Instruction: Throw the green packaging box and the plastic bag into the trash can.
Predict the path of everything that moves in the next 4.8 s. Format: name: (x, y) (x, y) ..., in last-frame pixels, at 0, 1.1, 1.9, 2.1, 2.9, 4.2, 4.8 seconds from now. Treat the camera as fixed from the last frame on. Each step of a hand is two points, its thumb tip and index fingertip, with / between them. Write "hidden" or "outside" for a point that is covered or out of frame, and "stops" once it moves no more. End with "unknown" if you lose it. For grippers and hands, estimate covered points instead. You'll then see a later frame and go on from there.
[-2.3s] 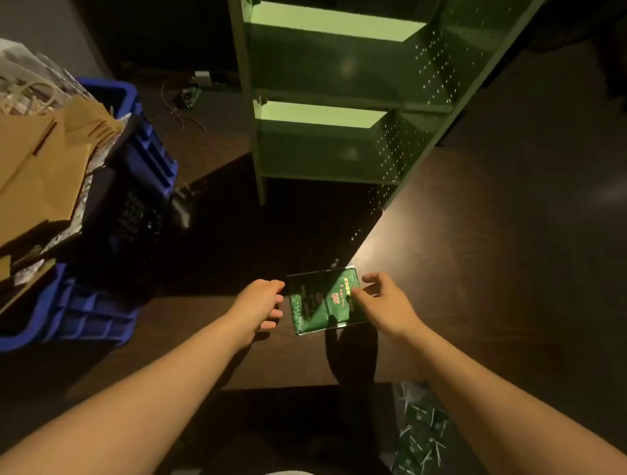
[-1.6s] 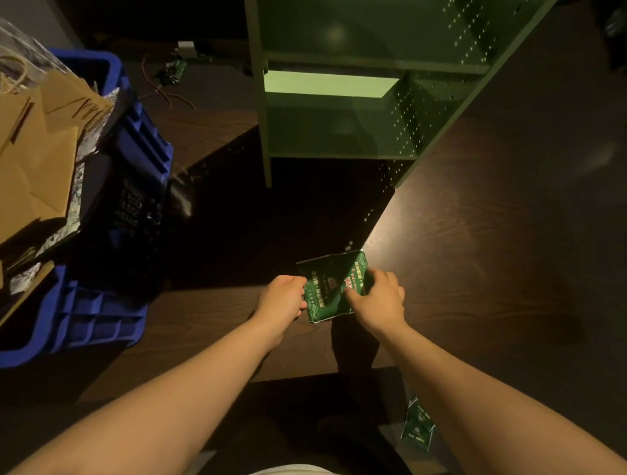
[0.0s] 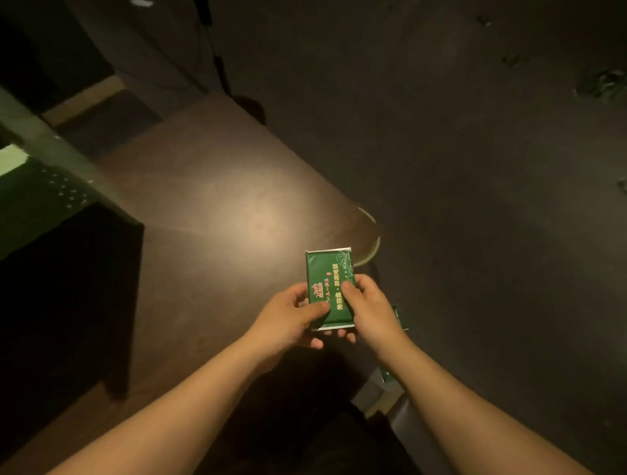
green packet: (330, 288) (352, 258) stops
clear plastic bag: hidden hidden (368, 290) (368, 290) (374, 295) (371, 310) (381, 297)
bunch of green packets: (396, 338) (396, 338) (396, 338) (396, 338) (390, 346) (390, 325) (395, 309)
green packet: hidden hidden (383, 318) (383, 318) (383, 318) (377, 320) (394, 304)
left hand: (329, 303)/(330, 293) (357, 253)/(363, 266) (365, 303)/(368, 307) (366, 308)/(365, 311) (377, 330)/(370, 309) (364, 329)/(363, 328) (381, 321)/(383, 323)
right hand: (342, 283)/(336, 288) (369, 259)/(364, 258) (401, 315)/(401, 314) (398, 333)/(406, 330) (384, 344)/(412, 354) (392, 332)/(395, 325) (382, 310)/(391, 306)

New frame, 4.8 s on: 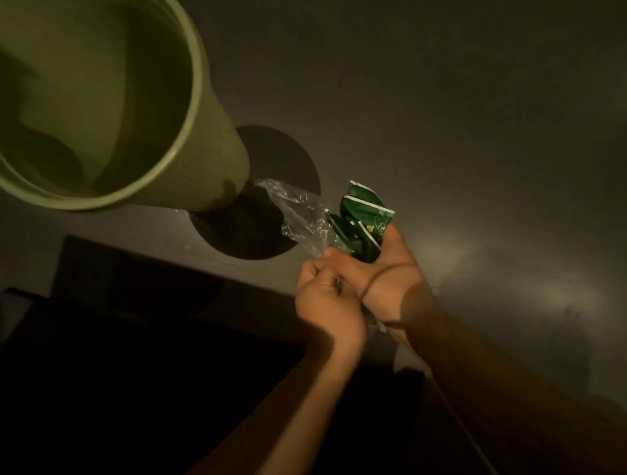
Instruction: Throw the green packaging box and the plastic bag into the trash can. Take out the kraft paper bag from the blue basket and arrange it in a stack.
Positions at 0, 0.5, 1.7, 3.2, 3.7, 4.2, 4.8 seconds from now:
clear plastic bag: (302, 217) outside (36, 85) hidden hidden hidden hidden
left hand: (342, 277)/(350, 276) (330, 188)/(310, 122) outside unknown
right hand: (325, 252)/(346, 225) (305, 91)/outside (81, 76)/(96, 77) unknown

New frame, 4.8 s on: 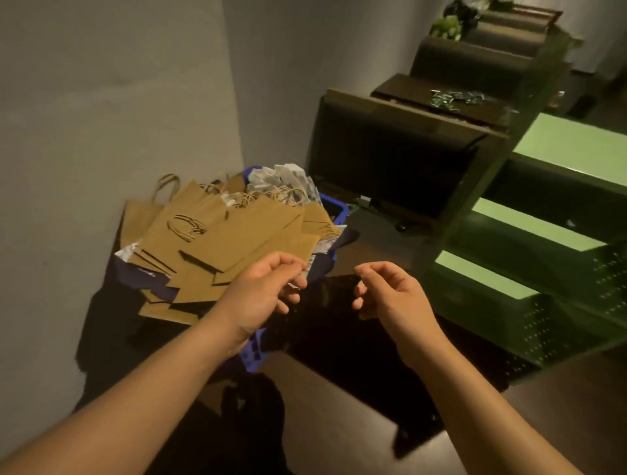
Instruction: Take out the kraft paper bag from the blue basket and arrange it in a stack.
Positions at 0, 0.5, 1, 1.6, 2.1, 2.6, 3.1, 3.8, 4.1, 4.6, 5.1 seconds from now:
stack of kraft paper bags: (260, 240) (268, 241) (265, 232) (296, 251) (294, 262) (308, 274) (328, 268) (337, 260) (331, 264) (335, 278) (339, 282)
kraft paper bag: hidden hidden hidden (209, 228) (209, 228) (209, 228) (216, 225) (236, 175) (220, 156) (255, 236) (266, 243)
left hand: (296, 263)/(307, 270) (260, 288)/(253, 229) (246, 252)/(255, 231) (265, 294)/(277, 266) (228, 238)/(222, 223) (276, 261)/(280, 246) (267, 263)/(268, 223) (224, 172)/(222, 158) (173, 175)/(147, 168) (236, 256)/(235, 259) (280, 250)/(247, 227)
right hand: (361, 268)/(352, 274) (286, 234)/(290, 231) (283, 238)/(284, 248) (294, 254)/(294, 253) (306, 255)/(304, 244) (309, 252)/(320, 242) (336, 243)/(340, 260) (346, 238)/(351, 256) (342, 242)/(347, 259) (348, 257)/(349, 262) (351, 258)/(352, 264)

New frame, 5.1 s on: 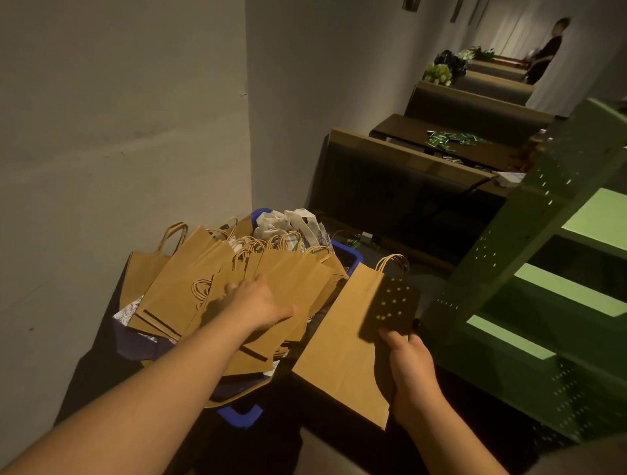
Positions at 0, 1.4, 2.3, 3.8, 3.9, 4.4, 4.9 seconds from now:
stack of kraft paper bags: (357, 342) (331, 331) (346, 340) (336, 350) (335, 351) (328, 357) (319, 372)
kraft paper bag: (282, 302) (314, 427) hidden hidden hidden hidden hidden
few kraft paper bags: hidden (268, 291) (269, 300) (244, 302) (244, 308) (259, 324) (260, 334)
left hand: (297, 308)/(259, 279) (325, 303)/(321, 282) (284, 309)/(253, 296) (229, 307)/(216, 296) (229, 306)/(208, 293) (266, 332)/(227, 310) (274, 342)/(241, 318)
right hand: (380, 327)/(380, 332) (355, 311)/(358, 318) (369, 317)/(373, 331) (358, 328)/(362, 341) (356, 327)/(360, 341) (348, 331)/(354, 345) (336, 345)/(348, 346)

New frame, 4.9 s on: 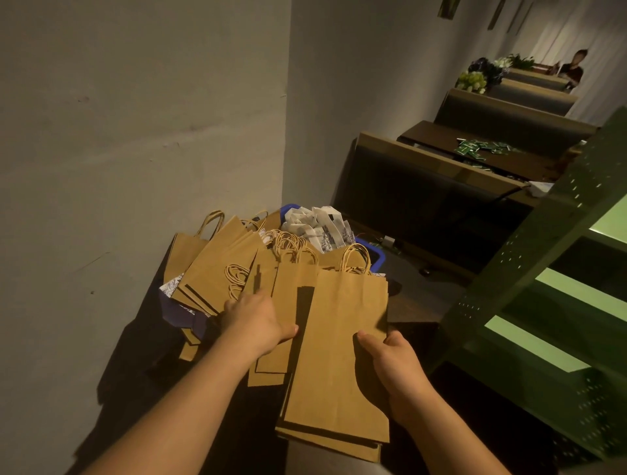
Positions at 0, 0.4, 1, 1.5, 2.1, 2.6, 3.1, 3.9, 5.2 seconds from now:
stack of kraft paper bags: (339, 355) (342, 355) (361, 327) (360, 346) (372, 341) (369, 344) (363, 344) (366, 337) (371, 347)
few kraft paper bags: (286, 315) (289, 315) (309, 297) hidden hidden hidden hidden hidden hidden
left hand: (298, 324)/(268, 301) (293, 298)/(274, 281) (302, 300)/(291, 254) (361, 329)/(338, 293) (297, 280)/(259, 267) (296, 320)/(261, 272) (291, 319)/(263, 267) (276, 276)/(264, 270) (373, 307)/(342, 285)
right hand: (357, 330)/(367, 334) (361, 333)/(370, 331) (384, 315)/(379, 301) (379, 320)/(388, 308) (395, 323)/(398, 312) (392, 325)/(394, 315) (385, 322)/(385, 317) (392, 317)/(386, 312) (392, 322)/(392, 315)

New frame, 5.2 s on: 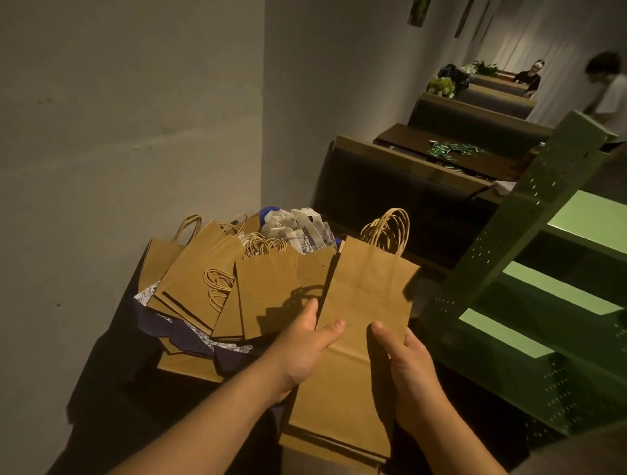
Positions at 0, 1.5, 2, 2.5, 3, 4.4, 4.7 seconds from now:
stack of kraft paper bags: (353, 345) (364, 347) (368, 339) (365, 328) (363, 338) (371, 355) (371, 354)
few kraft paper bags: (271, 292) (269, 291) (268, 297) (296, 314) hidden hidden hidden
left hand: (353, 305)/(323, 286) (257, 305)/(227, 272) (262, 304)/(247, 282) (287, 298)/(295, 280) (315, 283)/(311, 296) (292, 304)/(249, 277) (283, 314)/(247, 270)
right hand: (372, 319)/(372, 312) (383, 323)/(385, 317) (389, 319)/(384, 314) (385, 308)/(385, 301) (382, 315)/(388, 301) (389, 331)/(397, 323) (390, 327)/(398, 323)

